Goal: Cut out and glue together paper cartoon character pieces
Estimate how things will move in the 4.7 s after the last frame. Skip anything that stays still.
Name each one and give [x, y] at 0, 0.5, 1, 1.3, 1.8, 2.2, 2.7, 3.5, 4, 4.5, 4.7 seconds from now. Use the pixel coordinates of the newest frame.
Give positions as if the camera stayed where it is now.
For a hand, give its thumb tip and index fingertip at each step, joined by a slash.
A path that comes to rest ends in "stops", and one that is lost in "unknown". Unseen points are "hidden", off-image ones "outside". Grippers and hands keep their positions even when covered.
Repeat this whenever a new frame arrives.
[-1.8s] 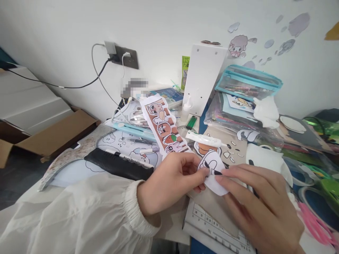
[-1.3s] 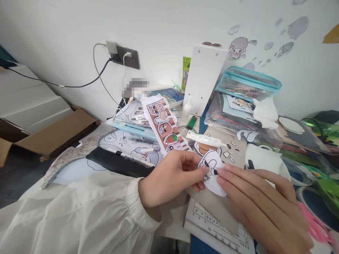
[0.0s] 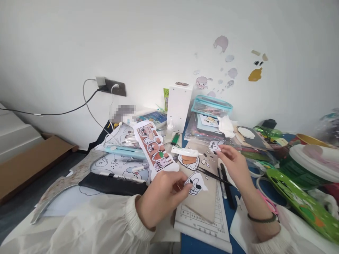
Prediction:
black-and-white cartoon cutout: [196, 185] [198, 192] [196, 184] [197, 183] [197, 185] [199, 186] [195, 190] [194, 189] [198, 189] stops
colorful cartoon paper sheet: [154, 146] [154, 146] [154, 146] [154, 146] [154, 146] [134, 154] [141, 159] stops
left hand: [191, 186]/[186, 195] [192, 194]/[189, 201] [195, 185]/[191, 195] [197, 186]/[193, 197] [197, 189]/[193, 189] [175, 161]/[183, 162] [171, 163]/[171, 169] [180, 174]/[182, 178] [192, 204]/[198, 199] [198, 213]/[202, 196] [209, 229]/[209, 193]
right hand: [216, 149]/[215, 147] [198, 146]/[199, 142] [206, 178]/[206, 180] [196, 191]/[197, 198] [197, 192]/[197, 196] [199, 191]/[204, 193] [191, 189]/[187, 178] [200, 186]/[194, 182] [208, 187]/[204, 188] [213, 180]/[212, 178] [219, 184]/[218, 183]

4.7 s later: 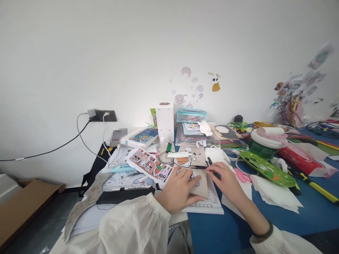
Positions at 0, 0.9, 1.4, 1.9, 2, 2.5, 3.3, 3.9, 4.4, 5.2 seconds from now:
white glue tube: [179, 155] [179, 155] [179, 155] [179, 155] [179, 155] [179, 155] [179, 155] [182, 154] [166, 151] [138, 144]
left hand: [204, 200]/[201, 178] [202, 199]/[199, 179] [194, 188]/[194, 179] [188, 183]/[191, 182] [189, 185]/[192, 184] [187, 181]/[191, 179] [173, 166]/[177, 163] [187, 155]/[183, 155] [191, 154]/[191, 148] [139, 140]/[144, 144]
right hand: [207, 171]/[207, 170] [202, 155]/[202, 150] [200, 152]/[199, 148] [202, 181]/[196, 178] [202, 185]/[195, 179] [194, 185]/[194, 175] [194, 182]/[194, 172] [195, 182]/[194, 174] [197, 179]/[196, 173] [234, 174]/[228, 169]

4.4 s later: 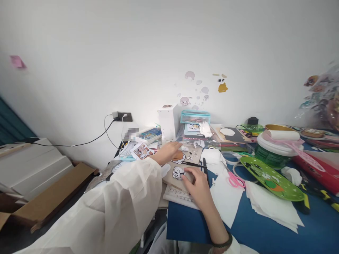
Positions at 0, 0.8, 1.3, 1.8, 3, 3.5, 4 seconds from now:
white glue tube: [161, 147] [135, 140] [133, 141] hidden [174, 177] stops
small white paper strip: hidden hidden hidden [220, 178] [181, 176] stops
left hand: [183, 152]/[184, 146] [137, 136]/[142, 139] [136, 136]/[139, 139] unknown
right hand: [183, 174]/[184, 169] [213, 173]/[213, 169] [216, 180]/[217, 178] [219, 182]/[222, 179] [183, 175]/[185, 176] stops

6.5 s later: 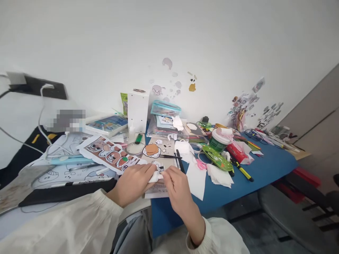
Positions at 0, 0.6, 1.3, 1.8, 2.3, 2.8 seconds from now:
white glue tube: [154, 177] [156, 180] [132, 140] hidden hidden hidden
crumpled white tissue: [178, 123] [178, 123] [178, 123] [177, 124] [193, 122] [240, 149]
left hand: [158, 175]/[153, 176] [159, 176]/[153, 177] [137, 152]/[139, 151] [141, 158]/[144, 160] [142, 160]/[146, 161] [144, 157]/[146, 159]
right hand: [164, 174]/[161, 182] [165, 179]/[163, 184] [204, 170]/[205, 170] [176, 125]/[177, 122] [195, 123]/[194, 123] [244, 150]/[242, 149]

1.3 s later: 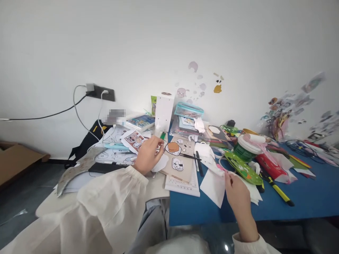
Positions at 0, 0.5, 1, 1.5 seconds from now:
crumpled white tissue: [200, 125] [198, 124] [215, 124] [273, 160]
left hand: [162, 146]/[163, 145] [164, 151]/[167, 154] [165, 153]/[168, 155] [167, 151]/[168, 153]
right hand: [224, 175]/[226, 175] [198, 125]/[199, 123] [218, 125]/[216, 125] [279, 162]/[276, 161]

